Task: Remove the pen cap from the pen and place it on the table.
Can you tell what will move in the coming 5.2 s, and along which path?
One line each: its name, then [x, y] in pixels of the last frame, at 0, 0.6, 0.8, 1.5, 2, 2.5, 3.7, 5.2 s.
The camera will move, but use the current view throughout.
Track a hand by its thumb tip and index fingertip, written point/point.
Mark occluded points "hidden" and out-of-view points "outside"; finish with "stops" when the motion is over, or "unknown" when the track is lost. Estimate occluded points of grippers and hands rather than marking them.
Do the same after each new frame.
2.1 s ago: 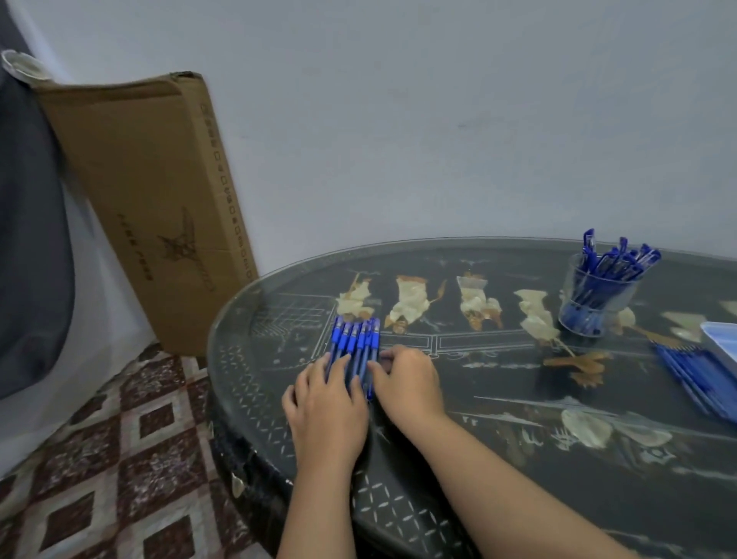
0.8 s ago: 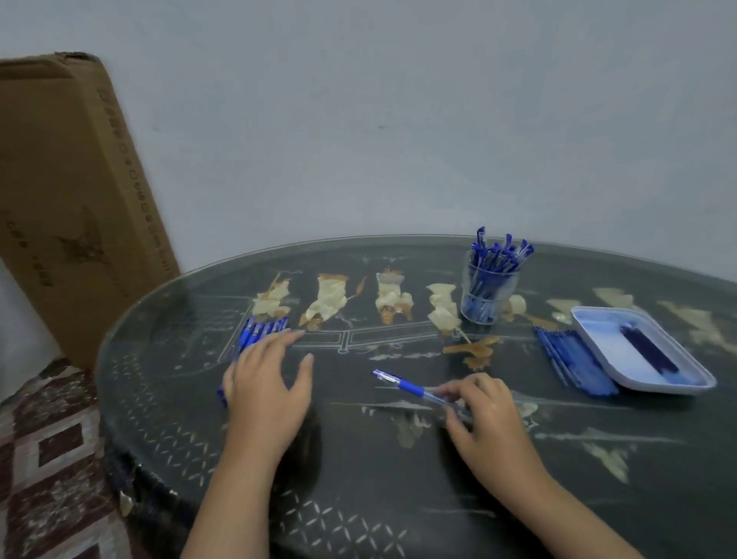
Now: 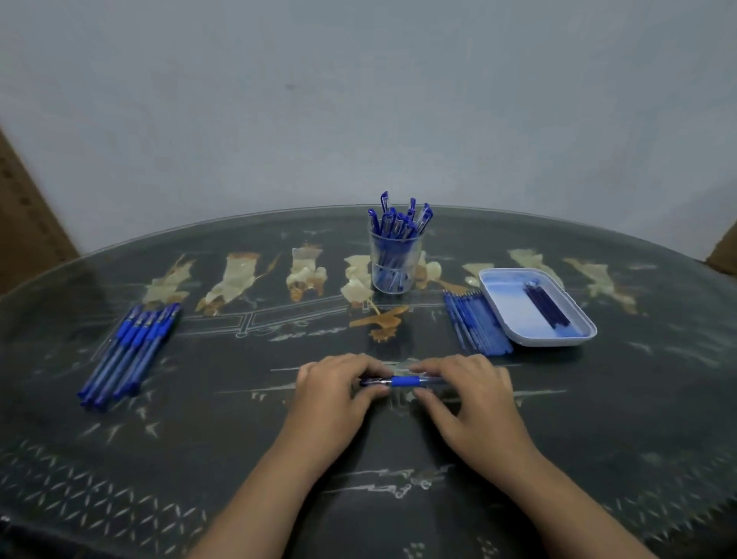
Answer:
blue pen with clear barrel: [424, 380] [419, 378] [419, 377] [416, 377] [427, 364] [445, 362] [436, 366] [437, 364]
clear pen cap with blue clip: [374, 382] [382, 376] [384, 377] [387, 377] [372, 366] [368, 368] [380, 367] [380, 367]
left hand: [388, 391]/[392, 370] [393, 380]/[391, 377] [386, 376]/[391, 376] [380, 367]/[390, 384] [354, 355]/[372, 368] [374, 372]/[374, 359] [399, 367]/[388, 344] [369, 357]/[369, 360]
right hand: [420, 395]/[414, 377] [427, 381]/[416, 368] [427, 382]/[415, 372] [428, 382]/[411, 370] [441, 370]/[427, 363] [432, 370]/[423, 357] [424, 371]/[413, 357] [426, 367]/[416, 353]

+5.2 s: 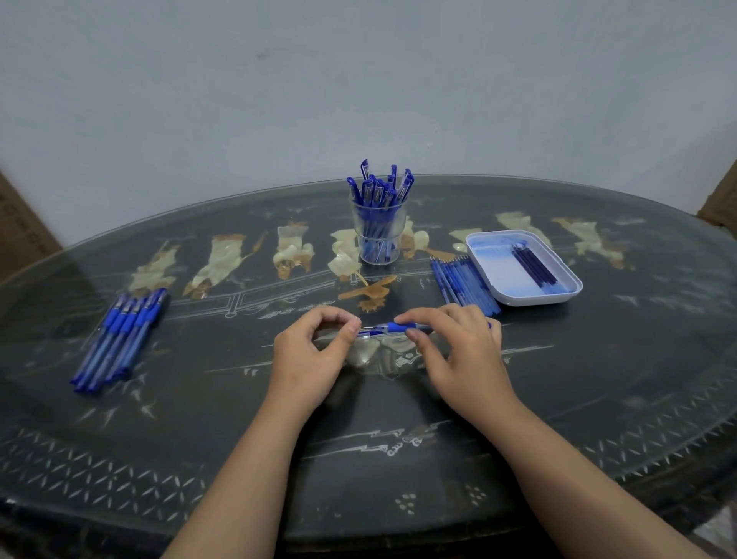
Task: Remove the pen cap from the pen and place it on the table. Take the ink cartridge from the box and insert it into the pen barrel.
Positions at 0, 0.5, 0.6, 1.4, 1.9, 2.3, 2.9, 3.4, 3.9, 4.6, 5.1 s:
blue pen with clear barrel: [423, 327] [421, 326] [421, 326] [431, 320] [412, 315] [403, 316] [401, 320] [379, 306] [330, 286] stops
pale empty ink cartridge: hidden hidden hidden [392, 302] [432, 266] [438, 269] [449, 269] [514, 244] [434, 296] [437, 291] [442, 297]
left hand: [356, 326]/[355, 328] [355, 343]/[360, 340] [354, 348]/[359, 342] [361, 337]/[354, 336] [404, 358]/[385, 320] [392, 355]/[394, 324] [385, 354]/[394, 325] [371, 339]/[376, 299] [341, 316]/[331, 283] [346, 318]/[336, 285] [346, 320]/[336, 285]
right hand: [412, 331]/[401, 318] [413, 330]/[404, 314] [414, 330]/[404, 315] [423, 324]/[418, 308] [414, 298]/[424, 290] [429, 289]/[428, 279] [454, 274]/[480, 258] [537, 235]/[554, 223] [433, 275]/[434, 264] [426, 273]/[431, 256] [436, 273]/[430, 263]

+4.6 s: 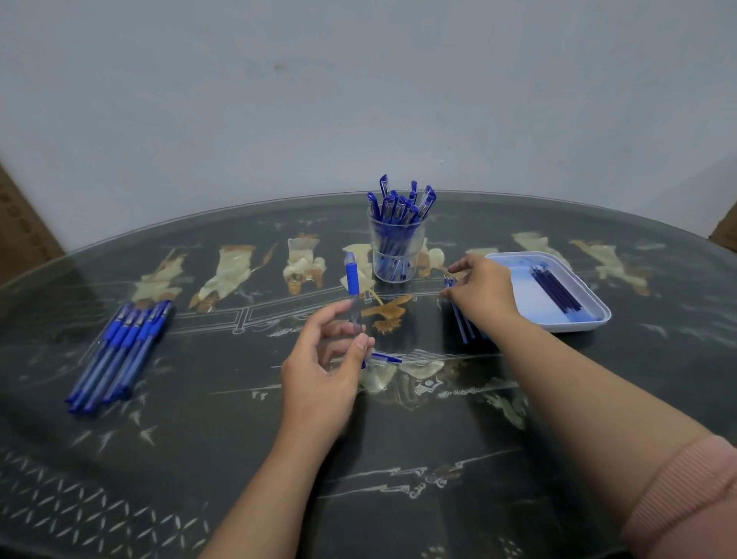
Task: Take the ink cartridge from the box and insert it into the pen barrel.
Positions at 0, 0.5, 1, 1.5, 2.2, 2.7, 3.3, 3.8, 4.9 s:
blue pen with clear barrel: [356, 307] [356, 307] [357, 307] [384, 308] [419, 316] [421, 317] [428, 319] stops
dark blue ink cartridge: hidden hidden hidden hidden [541, 279] [540, 267] [501, 218] [512, 209] [453, 244]
left hand: [366, 342]/[358, 307] [366, 344]/[358, 307] [367, 344]/[359, 307] [391, 344]/[387, 307] [422, 349]/[422, 311] [423, 349]/[423, 313] [424, 352]/[431, 315] stops
right hand: [443, 294]/[449, 275] [454, 294]/[448, 283] [447, 293]/[445, 281] [539, 286]/[534, 282] [556, 303]/[542, 288] [561, 286]/[558, 261] [477, 246]/[482, 216] [488, 234]/[495, 205] [447, 262]/[439, 263]

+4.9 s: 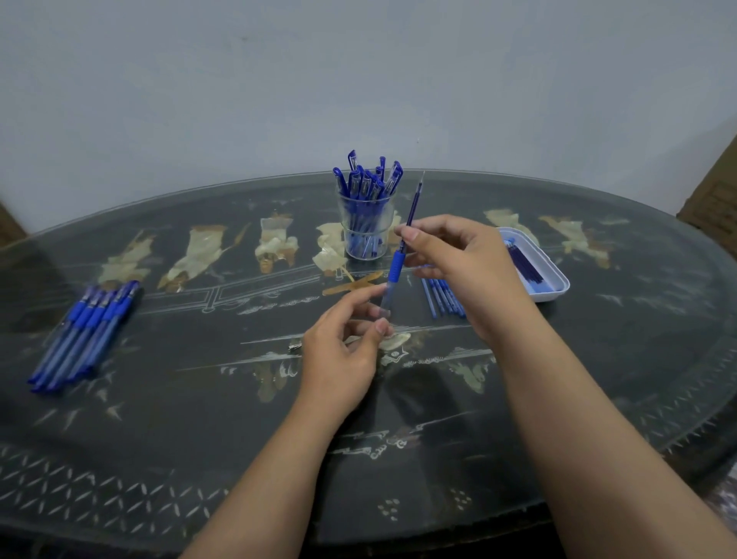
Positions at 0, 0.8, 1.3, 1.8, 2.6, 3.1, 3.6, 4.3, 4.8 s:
blue pen with clear barrel: [389, 294] [263, 275] [240, 291] [283, 301] [285, 306] [286, 304] [292, 302] stops
silver cone pen tip: [295, 348] [295, 348] [303, 304] [313, 248] [311, 269] [309, 271] [316, 266] stops
dark blue ink cartridge: [411, 217] [262, 265] [240, 282] [289, 294] [290, 301] [290, 299] [296, 297] stops
left hand: [382, 327]/[392, 290] [271, 306]/[263, 271] [245, 322]/[239, 288] [267, 333]/[279, 300] [271, 336]/[287, 304] [270, 333]/[285, 301] [276, 335]/[291, 294] stops
right hand: [405, 234]/[399, 236] [339, 299]/[334, 293] [291, 339]/[291, 334] [323, 252]/[309, 239] [300, 273]/[322, 279] [310, 263]/[317, 257] [317, 264]/[323, 263] [315, 253]/[319, 252] [313, 258]/[321, 263]

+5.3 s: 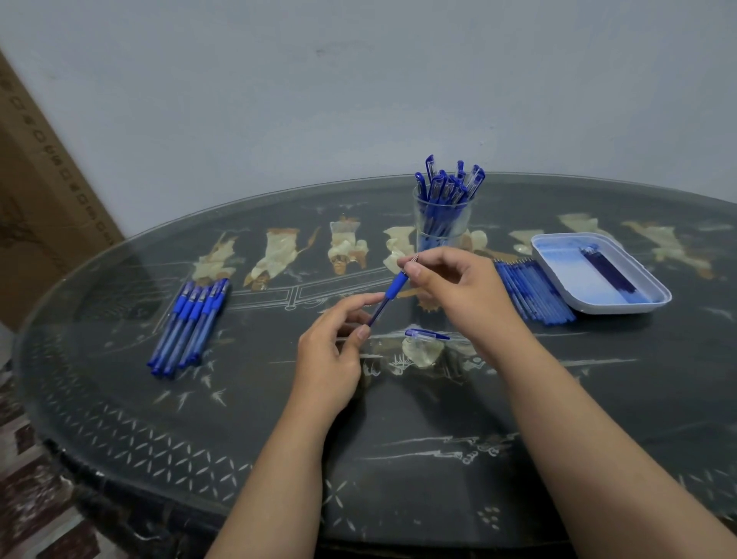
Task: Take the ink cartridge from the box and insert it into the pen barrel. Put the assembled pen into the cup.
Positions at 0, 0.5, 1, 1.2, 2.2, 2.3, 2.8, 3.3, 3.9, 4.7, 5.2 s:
blue pen with clear barrel: [382, 304] [371, 297] [386, 305] [389, 306] [385, 301] [384, 301] [389, 296] [523, 131] [473, 172] [454, 208] hidden
clear pen cap with blue clip: [426, 333] [420, 328] [430, 228] [422, 233] [399, 250] [399, 250] [407, 248] [579, 70] [502, 130] [474, 176] hidden
silver cone pen tip: [409, 267] [382, 250] [400, 257] [407, 260] hidden hidden hidden hidden hidden hidden hidden
dark blue ink cartridge: [386, 300] [373, 291] [388, 299] [391, 302] [385, 301] [384, 301] [389, 296] [523, 131] [473, 172] hidden hidden
left hand: [364, 334]/[386, 301] [361, 331]/[373, 291] [373, 337]/[384, 295] [375, 339]/[386, 298] [375, 338]/[384, 303] [374, 338]/[384, 304] [375, 332]/[383, 311] [331, 329]/[324, 315] [336, 327]/[327, 315] [335, 327]/[329, 315] [198, 340]/[196, 325]
right hand: [408, 268]/[400, 267] [413, 340]/[402, 322] [427, 230]/[433, 202] [417, 237]/[423, 206] [397, 267]/[395, 232] [397, 267]/[394, 233] [404, 264]/[402, 230] [570, 87]/[588, 45] [497, 136]/[509, 118] [475, 187]/[471, 179] [355, 314]/[343, 297]

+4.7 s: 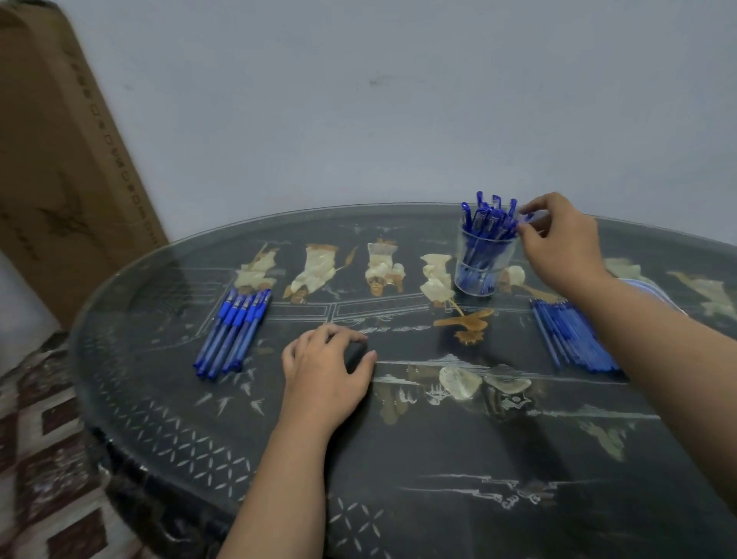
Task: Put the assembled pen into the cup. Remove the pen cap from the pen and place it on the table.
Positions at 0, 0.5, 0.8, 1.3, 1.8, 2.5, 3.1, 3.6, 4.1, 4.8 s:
blue pen with clear barrel: [252, 330] [252, 330] [252, 330] [250, 319] [266, 319] [422, 361] [500, 383] [499, 386] [502, 388] [508, 385]
left hand: [372, 349]/[366, 337] [241, 348]/[240, 333] [227, 361]/[214, 339] [219, 360]/[213, 338] [218, 358]/[212, 337] [285, 341]/[278, 312] [453, 387]/[464, 374] [454, 383]/[470, 373] [455, 377]/[468, 377] [461, 378]/[474, 373]
right hand: [522, 226]/[518, 218] [393, 338]/[384, 321] [261, 342]/[268, 339] [253, 332]/[253, 334] [269, 327]/[275, 331] [440, 373]/[428, 367] [521, 395]/[510, 382] [507, 394]/[486, 377] [516, 396]/[493, 377] [503, 391]/[492, 379]

